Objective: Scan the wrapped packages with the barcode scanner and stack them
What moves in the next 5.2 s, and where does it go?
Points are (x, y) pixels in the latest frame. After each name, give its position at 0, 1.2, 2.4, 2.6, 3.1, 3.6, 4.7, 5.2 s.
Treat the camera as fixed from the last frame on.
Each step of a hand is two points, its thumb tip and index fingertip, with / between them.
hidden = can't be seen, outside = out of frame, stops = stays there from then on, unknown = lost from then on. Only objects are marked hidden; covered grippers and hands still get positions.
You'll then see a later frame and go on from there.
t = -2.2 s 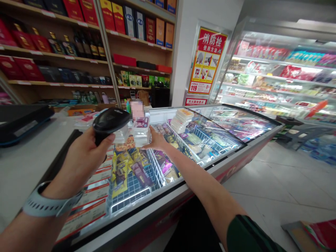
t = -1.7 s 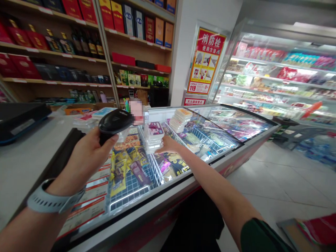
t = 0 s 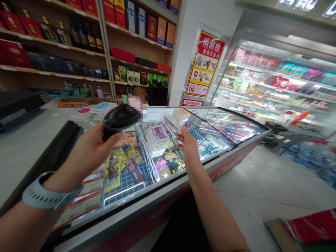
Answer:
black barcode scanner: (121, 119) (133, 124) (134, 125) (134, 125) (133, 129) (126, 122) (123, 123) (121, 122)
purple-label wrapped package: (158, 133) (171, 114) (170, 116) (171, 116) (169, 116) (164, 112) (169, 129) (168, 127)
left hand: (123, 133)/(120, 127) (131, 141)/(132, 124) (132, 142)/(132, 127) (133, 143)/(133, 128) (135, 142)/(135, 131) (130, 136)/(129, 124) (125, 134)/(121, 129) (123, 134)/(119, 130)
right hand: (181, 126)/(177, 133) (184, 116)/(172, 127) (182, 118)/(171, 129) (182, 117)/(172, 129) (181, 118)/(173, 129) (174, 114)/(169, 126) (165, 131)/(172, 133) (169, 129)/(175, 129)

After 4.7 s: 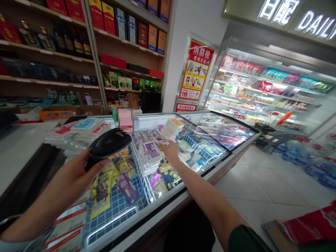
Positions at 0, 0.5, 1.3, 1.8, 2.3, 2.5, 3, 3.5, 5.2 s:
purple-label wrapped package: (150, 150) (150, 150) (155, 136) (148, 135) (146, 135) (145, 136) stops
left hand: (111, 160)/(107, 150) (109, 160)/(106, 151) (109, 159)/(108, 152) (112, 163)/(114, 151) (112, 162)/(113, 149) (112, 162)/(113, 148) (112, 162)/(114, 149) (111, 162)/(113, 151) unknown
right hand: (159, 143)/(166, 144) (162, 146)/(168, 143) (153, 148)/(165, 135) (149, 146)/(157, 133) (149, 146)/(154, 133) (149, 147)/(154, 133) (149, 147)/(153, 134) stops

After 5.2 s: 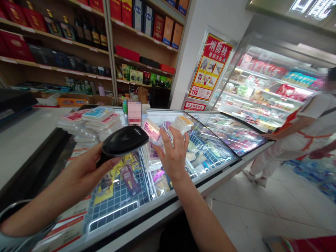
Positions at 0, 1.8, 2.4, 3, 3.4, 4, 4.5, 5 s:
black barcode scanner: hidden (117, 137) (118, 138) (119, 138) (127, 143) (131, 146) stops
purple-label wrapped package: (153, 132) (168, 136) (168, 136) hidden hidden hidden hidden hidden
purple-label wrapped package: (153, 152) (153, 152) (153, 152) (163, 126) (163, 129) (162, 128) stops
right hand: (155, 144)/(161, 130) (146, 159)/(166, 152) (151, 160)/(168, 152) (164, 136)/(173, 126) (167, 139)/(174, 129) (164, 138)/(172, 128) stops

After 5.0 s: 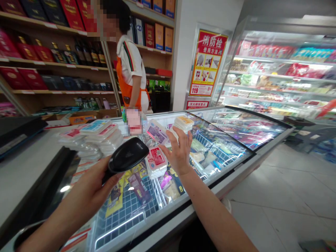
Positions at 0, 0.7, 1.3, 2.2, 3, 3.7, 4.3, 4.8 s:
black barcode scanner: (127, 156) (124, 153) (121, 151) (118, 149) (117, 149) (121, 151) stops
purple-label wrapped package: (157, 133) (172, 132) (167, 138) (164, 138) hidden hidden hidden hidden
red-label wrapped package: (156, 157) (156, 157) (156, 157) (156, 157) (154, 133) (154, 136) stops
left hand: (125, 172)/(124, 166) (121, 170)/(119, 164) (117, 167)/(118, 160) (115, 165)/(115, 155) (114, 166)/(114, 153) (117, 168)/(118, 153) (117, 169)/(119, 155) (119, 169)/(119, 158)
right hand: (161, 143)/(166, 132) (169, 138)/(181, 131) (164, 145)/(175, 139) (152, 168)/(167, 159) (159, 145)/(165, 133) (159, 148)/(164, 135) stops

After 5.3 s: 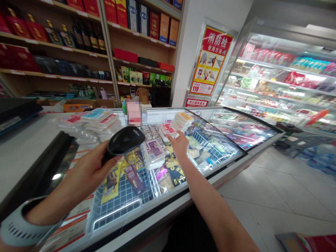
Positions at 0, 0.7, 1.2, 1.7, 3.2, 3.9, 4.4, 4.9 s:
purple-label wrapped package: (154, 149) (154, 149) (154, 149) (154, 149) (153, 131) stops
right hand: (168, 134)/(177, 132) (169, 136)/(177, 133) (149, 159)/(166, 147) (152, 160)/(164, 150) (155, 143)/(162, 132) stops

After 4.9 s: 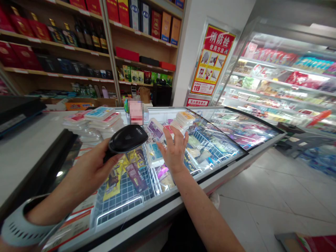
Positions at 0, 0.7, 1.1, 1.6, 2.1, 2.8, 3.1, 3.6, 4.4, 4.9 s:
black barcode scanner: (127, 139) (127, 139) (125, 137) (124, 138) (124, 137) (125, 138) (124, 138) (125, 138) (127, 139) (142, 133)
purple-label wrapped package: (156, 130) (162, 127) (170, 127) (170, 128) (169, 128) (169, 128) (169, 128) hidden hidden hidden
blue-label wrapped package: (154, 151) (154, 151) (154, 151) (154, 151) (154, 151) (154, 151) (159, 149) (160, 127) (160, 132) (165, 131)
left hand: (124, 154)/(123, 147) (123, 153)/(122, 145) (121, 152)/(121, 144) (119, 152)/(121, 143) (119, 150)/(120, 142) (123, 151)/(122, 143) (122, 150)/(121, 143) (122, 151)/(121, 144) (124, 153)/(123, 147) (137, 145)/(137, 135)
right hand: (158, 141)/(164, 129) (162, 138)/(172, 127) (169, 133)/(179, 131) (169, 134)/(180, 131) (161, 148)/(173, 143) (151, 161)/(164, 152) (157, 158)/(168, 147) (161, 138)/(169, 126) (164, 141)/(169, 130) (164, 141)/(171, 130)

